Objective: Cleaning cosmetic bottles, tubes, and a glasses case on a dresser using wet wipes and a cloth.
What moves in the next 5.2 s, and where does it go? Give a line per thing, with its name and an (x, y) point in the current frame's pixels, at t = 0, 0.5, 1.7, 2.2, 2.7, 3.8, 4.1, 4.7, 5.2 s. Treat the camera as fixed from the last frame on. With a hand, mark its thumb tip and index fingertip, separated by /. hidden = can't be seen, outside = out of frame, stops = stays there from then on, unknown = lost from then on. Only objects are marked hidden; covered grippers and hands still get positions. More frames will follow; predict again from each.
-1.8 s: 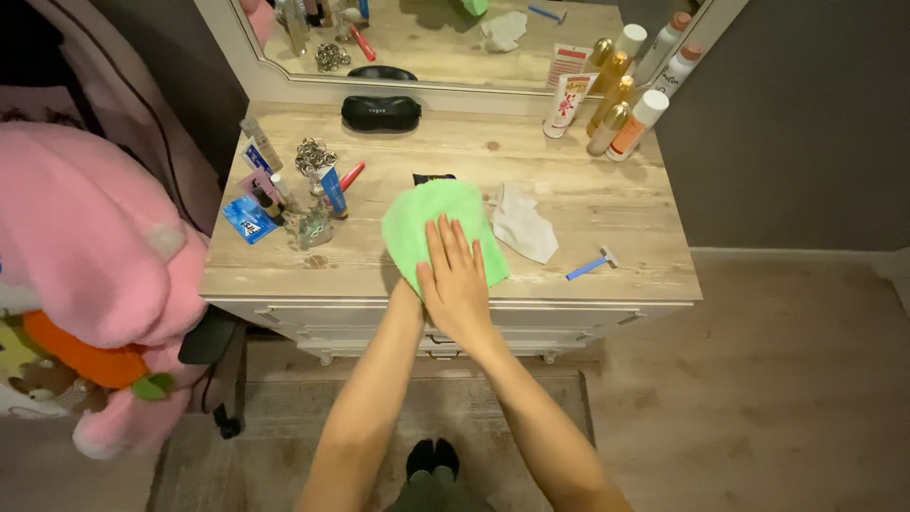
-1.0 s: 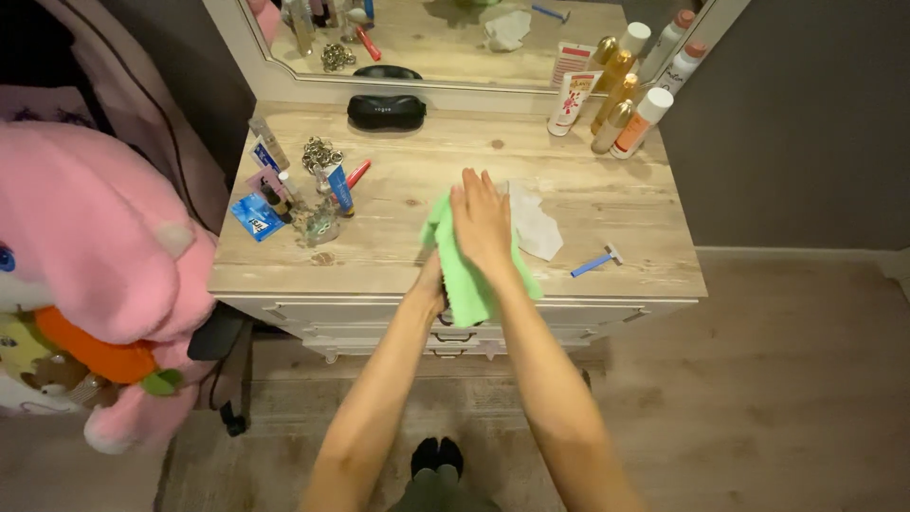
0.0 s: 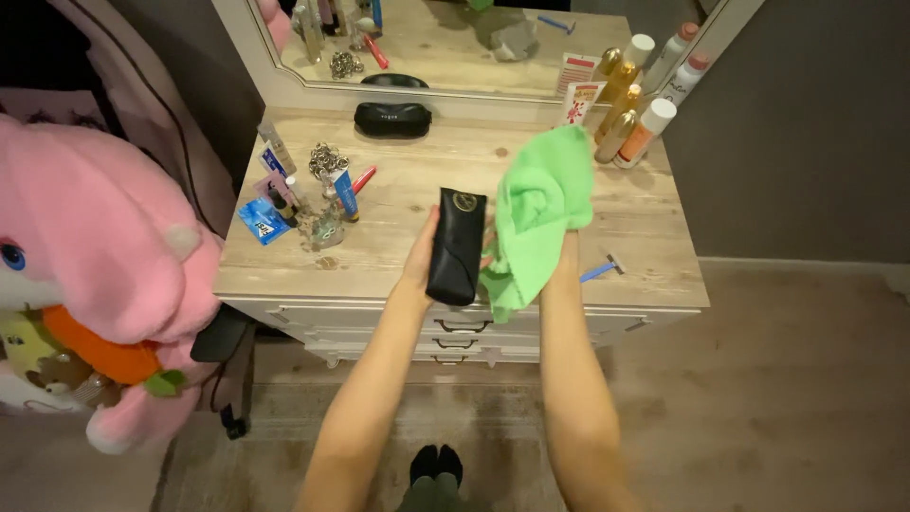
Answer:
green cloth: (540, 213) (465, 220) (484, 277) (446, 286) (419, 292) stops
black glasses case with gold logo: (456, 246) (433, 212) (460, 222) (426, 180) (388, 196) (338, 179) (355, 178) (365, 172) (361, 173)
white wet wipe: (541, 232) (541, 232) (541, 232) (541, 232) (510, 247) (370, 123) (377, 103) (403, 112) (445, 137)
left hand: (433, 206)/(477, 206) (402, 191)/(438, 180) (429, 230)/(411, 202) (408, 192)/(383, 175) (365, 208)/(362, 208) (322, 199)/(312, 197) (340, 196)/(330, 193) (348, 189)/(336, 186) (348, 188)/(333, 184)
right hand: (527, 181)/(509, 197) (467, 235)/(470, 215) (525, 234)/(516, 239) (447, 305)/(446, 277) (492, 264)/(497, 239) (364, 182)/(367, 163) (371, 168)/(373, 136) (398, 151)/(409, 123) (444, 156)/(469, 137)

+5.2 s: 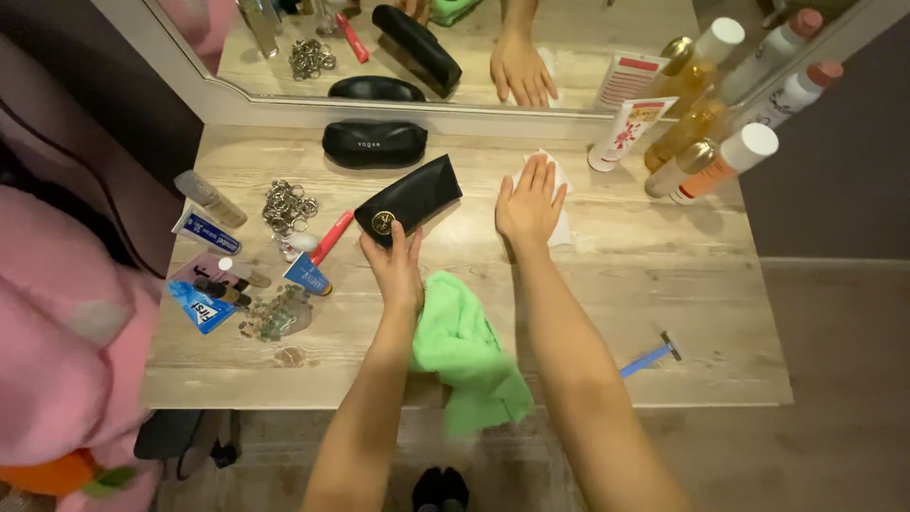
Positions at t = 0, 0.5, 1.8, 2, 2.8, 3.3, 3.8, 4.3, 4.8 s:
green cloth: (468, 353) (468, 353) (468, 353) (468, 353) (468, 353) (468, 353) (492, 311) (427, 277) (470, 274)
black glasses case with gold logo: (408, 201) (442, 190) (493, 141) (495, 134) (513, 132) stops
rounded black Vogue glasses case: (374, 144) (374, 144) (374, 144) (374, 144) (412, 126) stops
white wet wipe: (540, 201) (596, 274) (531, 219) (531, 219) (531, 219) (598, 257) (603, 264) (499, 324) (577, 314)
left hand: (395, 226)/(377, 217) (424, 211)/(409, 202) (435, 213)/(425, 199) (436, 209)/(429, 197) (442, 214)/(442, 208) (445, 211)/(445, 210) (498, 305)/(495, 283) (434, 294)/(440, 282) (501, 293)/(488, 263)
right hand: (505, 179)/(536, 155) (561, 232)/(599, 217) (503, 162)/(493, 111) (476, 155)/(481, 103) (427, 143)/(393, 108) (553, 223)/(578, 196) (557, 267)/(570, 243) (447, 336)/(453, 303) (537, 302)/(556, 272)

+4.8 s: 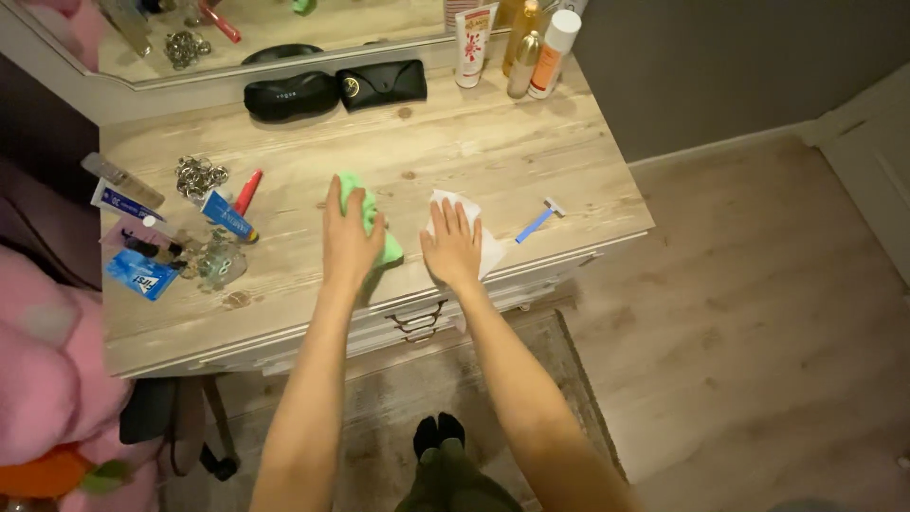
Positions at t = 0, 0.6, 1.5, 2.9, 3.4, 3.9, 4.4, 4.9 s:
green cloth: (365, 220) (51, 101) stops
white wet wipe: (464, 233) (495, 250) stops
blue disposable razor: (537, 222) (560, 225) (824, 279) outside outside outside hidden hidden
left hand: (379, 217)/(360, 190) (461, 256)/(440, 223) (798, 285)/(817, 244) outside outside outside outside outside
right hand: (426, 229)/(439, 199) (554, 237)/(568, 240) (826, 292)/(834, 282) outside outside outside outside outside

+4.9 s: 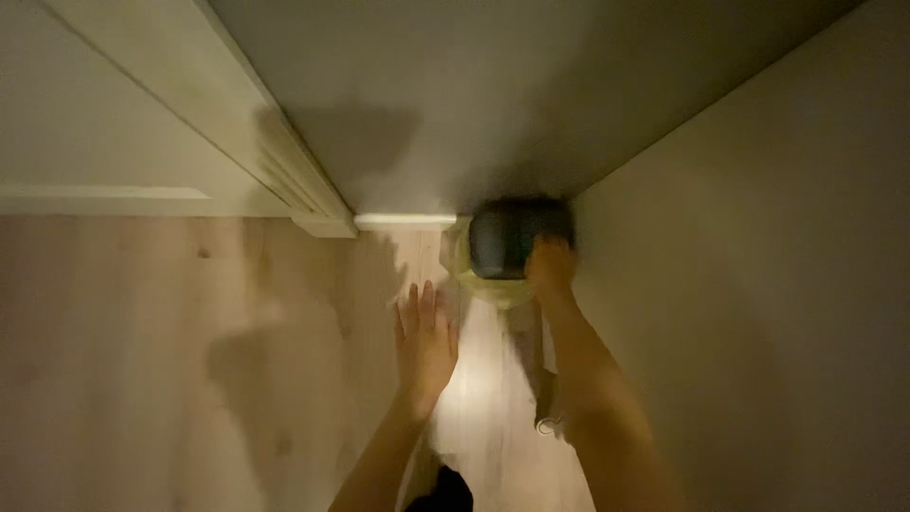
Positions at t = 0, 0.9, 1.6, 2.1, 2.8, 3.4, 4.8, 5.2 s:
left hand: (454, 320)/(437, 289) (131, 398)/(39, 379) outside outside unknown
right hand: (534, 250)/(537, 242) (145, 388)/(115, 332) outside outside unknown

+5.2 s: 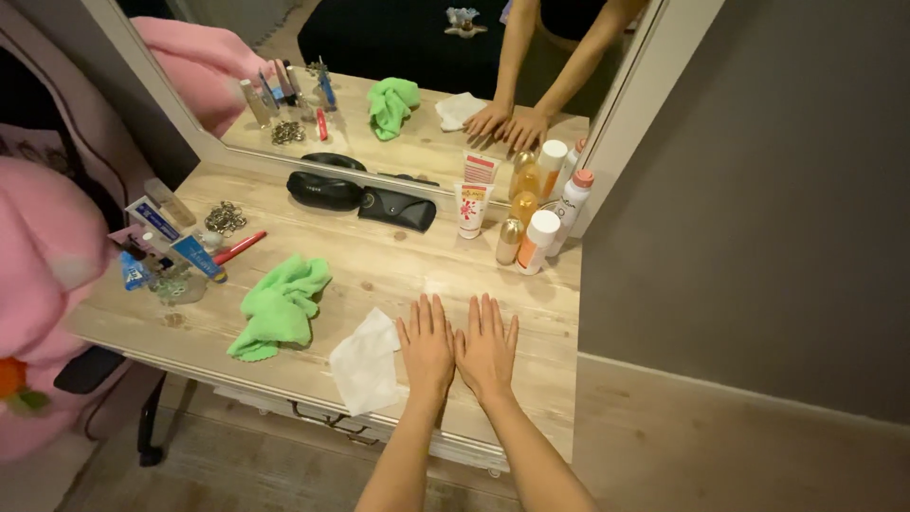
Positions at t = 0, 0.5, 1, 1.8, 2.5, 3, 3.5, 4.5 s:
white wet wipe: (367, 363) (367, 363) (367, 363) (420, 351) (478, 350) (442, 338) (433, 349) (462, 363)
left hand: (447, 324)/(434, 295) (445, 326)/(437, 303) (425, 335)/(421, 320) (398, 305)/(397, 310) (462, 323)/(451, 318) (410, 300)/(405, 308) (358, 325)/(357, 316) (389, 321)/(387, 310)
right hand: (458, 331)/(475, 298) (458, 335)/(477, 301) (463, 334)/(475, 318) (427, 334)/(422, 340) (472, 323)/(469, 326) (483, 306)/(489, 310) (392, 342)/(425, 314) (409, 349)/(430, 322)

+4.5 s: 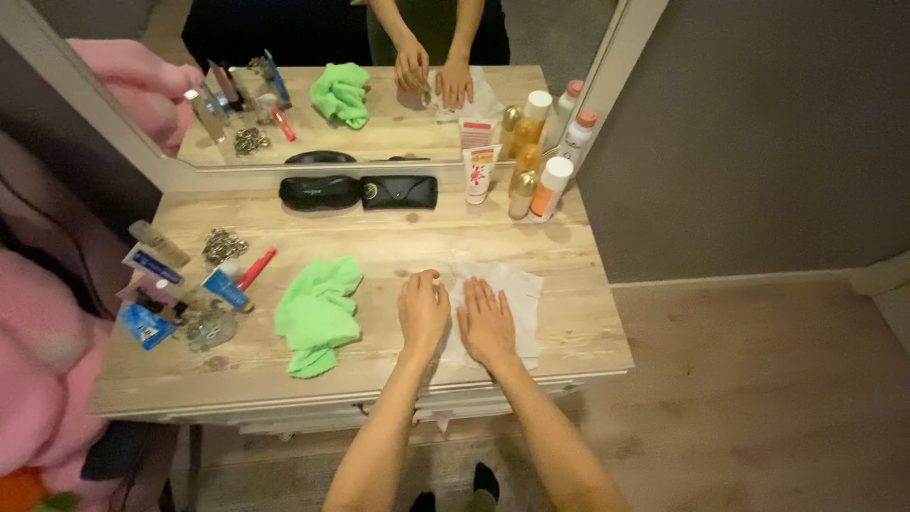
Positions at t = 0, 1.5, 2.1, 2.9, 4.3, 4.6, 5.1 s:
white wet wipe: (498, 313) (544, 285) (522, 266) (526, 275) (533, 252) (529, 251) (535, 262)
small bottle with gold cap: (522, 195) (519, 247) (527, 267) (530, 269) (554, 230) (556, 223) (544, 223)
left hand: (440, 286)/(435, 277) (504, 230)/(530, 247) (522, 248)/(535, 260) (517, 261)/(533, 270) (533, 246)/(548, 241) (526, 246)/(550, 247) (522, 221)/(515, 215)
right hand: (460, 308)/(471, 280) (571, 253)/(550, 248) (529, 227)/(532, 231) (539, 227)/(535, 245) (550, 215)/(535, 215) (542, 228)/(538, 217) (566, 203)/(533, 217)

